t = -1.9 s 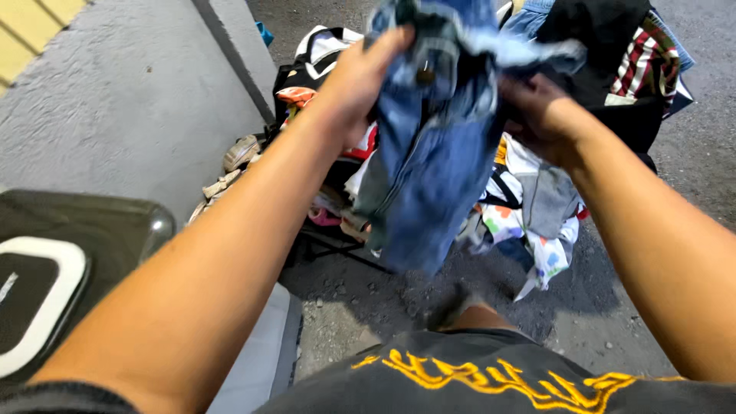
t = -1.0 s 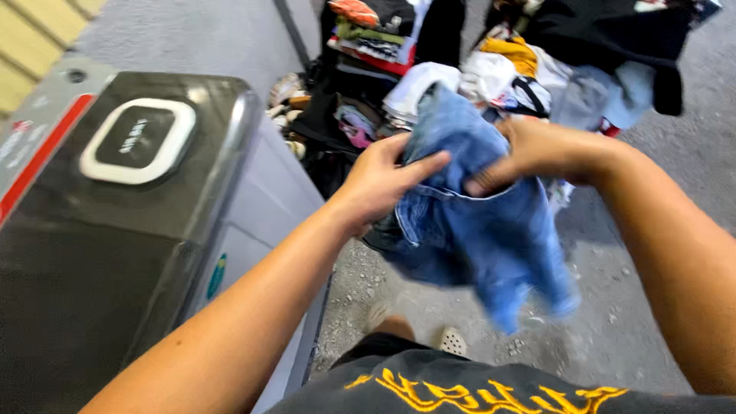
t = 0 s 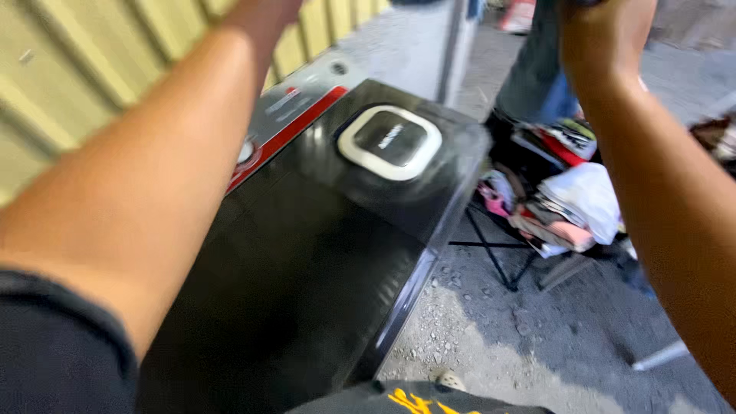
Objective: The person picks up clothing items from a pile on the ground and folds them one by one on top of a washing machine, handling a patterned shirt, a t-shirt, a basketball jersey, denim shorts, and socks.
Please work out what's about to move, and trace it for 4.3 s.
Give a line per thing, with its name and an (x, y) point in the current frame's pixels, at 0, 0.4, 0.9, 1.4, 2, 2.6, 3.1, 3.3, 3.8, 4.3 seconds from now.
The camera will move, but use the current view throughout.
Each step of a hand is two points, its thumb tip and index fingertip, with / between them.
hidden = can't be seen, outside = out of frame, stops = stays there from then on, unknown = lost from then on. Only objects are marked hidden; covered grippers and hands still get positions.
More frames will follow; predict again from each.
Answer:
light blue denim shorts: (538, 63) (365, 138) (376, 139) (340, 143) (274, 183) (309, 166) (320, 161) (313, 166) (489, 151) (632, 245)
left hand: (312, 48)/(310, 47) (293, 212)/(306, 205) (308, 183)/(302, 190) (277, 202)/(239, 211) (158, 193)/(159, 180) (243, 62)/(237, 51) (292, 168)/(253, 144) (274, 160)/(242, 158) (487, 105)/(491, 114) (578, 228)/(576, 224)
right hand: (577, 12)/outside (477, 178)/(457, 161) (492, 59)/(492, 34) (342, 136)/(356, 111) (309, 139)/(294, 150) (366, 125)/(375, 146) (325, 195)/(321, 162) (347, 180)/(378, 146) (533, 156)/(479, 168) (684, 256)/(677, 243)

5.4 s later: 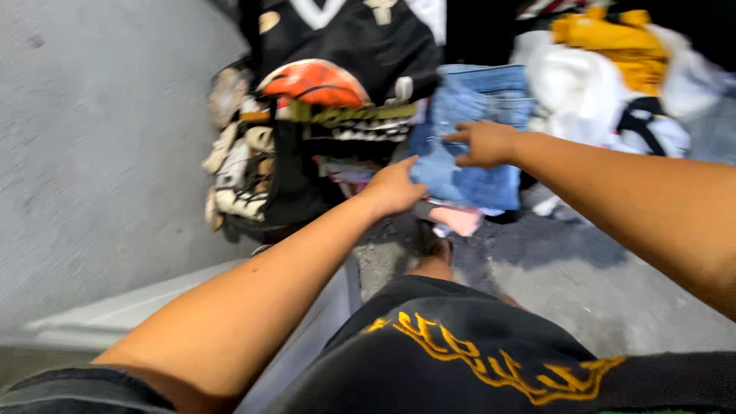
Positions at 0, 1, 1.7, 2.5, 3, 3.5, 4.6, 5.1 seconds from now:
light blue denim shorts: (474, 138) (442, 163) stops
white printed campaign t-shirt: (577, 94) (561, 64) (537, 340) outside outside outside outside outside
left hand: (423, 190)/(412, 158) (562, 144)/(484, 80) (517, 323)/(525, 300) outside outside outside outside outside
right hand: (458, 167)/(443, 138) (674, 15)/(654, 47) (730, 355)/(726, 342) outside unknown

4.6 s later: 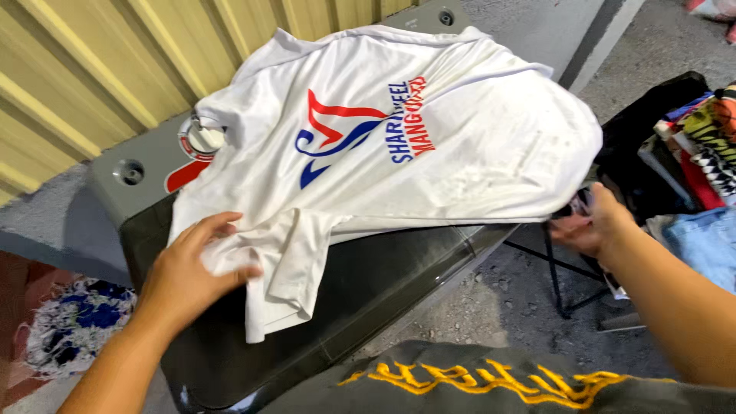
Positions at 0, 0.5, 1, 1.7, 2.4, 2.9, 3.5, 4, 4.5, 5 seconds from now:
white printed campaign t-shirt: (391, 144) (387, 139) (388, 122) (374, 115) (380, 118) (380, 142) (396, 149) (392, 155) (376, 151) (356, 141)
left hand: (261, 274)/(240, 223) (217, 254)/(227, 239) (196, 63)/(202, 61) (180, 153)/(180, 157) (178, 165)/(179, 182) (164, 184)/(158, 198) (245, 142)/(234, 111) (275, 144)/(275, 133) (355, 177)/(351, 135) (200, 191)/(172, 171)
right hand: (595, 184)/(576, 204) (601, 174)/(587, 176) (643, 77)/(642, 83) (556, 110)/(583, 97) (564, 93)/(578, 88) (575, 149)/(582, 152) (587, 152)/(593, 157) (612, 155)/(628, 162) (503, 143)/(513, 129) (368, 167)/(375, 147)

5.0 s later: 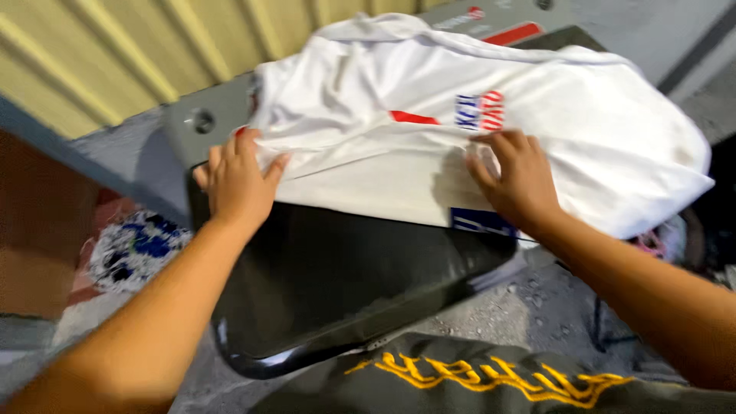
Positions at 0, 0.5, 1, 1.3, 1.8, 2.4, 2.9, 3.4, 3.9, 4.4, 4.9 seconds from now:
white printed campaign t-shirt: (460, 132) (431, 149) (436, 136) (436, 136) (426, 151) (432, 185) (425, 204) (441, 197) (462, 212) (440, 213) (472, 210)
left hand: (291, 162)/(267, 138) (323, 114)/(296, 114) (254, 97)/(263, 113) (282, 137)/(277, 143) (246, 168)/(190, 148) (232, 198)/(176, 171) (317, 101)/(323, 83) (231, 95)/(217, 79) (183, 209)/(197, 162) (217, 131)/(209, 145) (285, 189)/(289, 185)
right hand: (467, 161)/(474, 141) (374, 67)/(374, 82) (348, 126)/(331, 103) (347, 198)/(329, 166) (481, 162)/(491, 119) (515, 152)/(520, 124) (602, 105)/(615, 87) (650, 111)/(669, 97) (726, 255)/outside (709, 153)/(728, 161) (386, 261)/(376, 239)

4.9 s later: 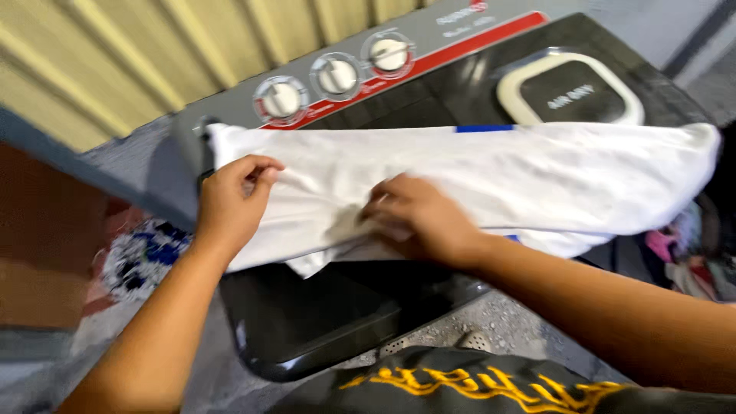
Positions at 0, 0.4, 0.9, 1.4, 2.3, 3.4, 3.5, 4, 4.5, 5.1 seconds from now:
white printed campaign t-shirt: (460, 190) (461, 188) (455, 193) (452, 184) (461, 181) (474, 186) (483, 182) (479, 187) (411, 196) (464, 181)
left hand: (277, 174)/(281, 171) (269, 139)/(297, 167) (283, 168)/(293, 176) (297, 190)/(295, 148) (308, 179)/(289, 185) (507, 169)/(487, 115) (511, 173)/(493, 122) (498, 176)/(485, 139) (470, 175)/(448, 130) (566, 144)/(547, 106)
right hand: (379, 242)/(368, 220) (342, 222)/(338, 216) (346, 259)/(336, 243) (364, 233)/(359, 212) (403, 141)/(418, 122) (700, 186)/(638, 195) (728, 178)/(678, 178) outside/(716, 139) (495, 185)/(501, 151) (639, 72)/(598, 83)

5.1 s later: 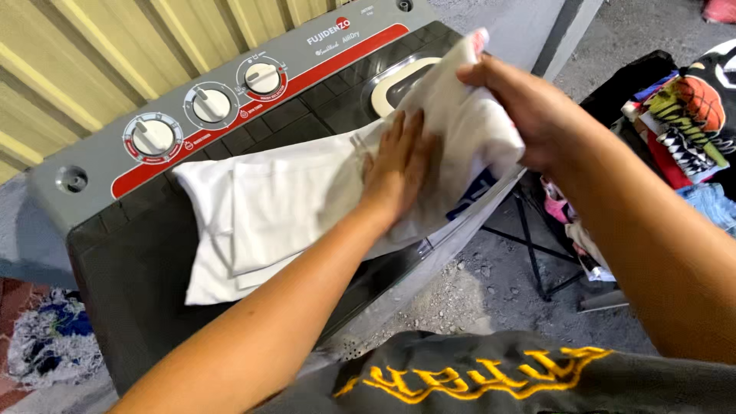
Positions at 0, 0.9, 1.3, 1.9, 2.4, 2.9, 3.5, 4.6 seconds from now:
white printed campaign t-shirt: (351, 190) (324, 199) (343, 163) (346, 168) (431, 141) (639, 269) outside outside
left hand: (432, 142)/(417, 108) (254, 221)/(207, 193) (276, 125)/(325, 164) (306, 144)/(324, 149) (412, 89)/(433, 87) (617, 213)/(623, 212) outside outside
right hand: (462, 70)/(446, 83) (348, 177)/(366, 151) (346, 123)/(355, 119) (373, 170)/(389, 136) (460, 147)/(420, 166) (699, 284)/(672, 281) outside outside

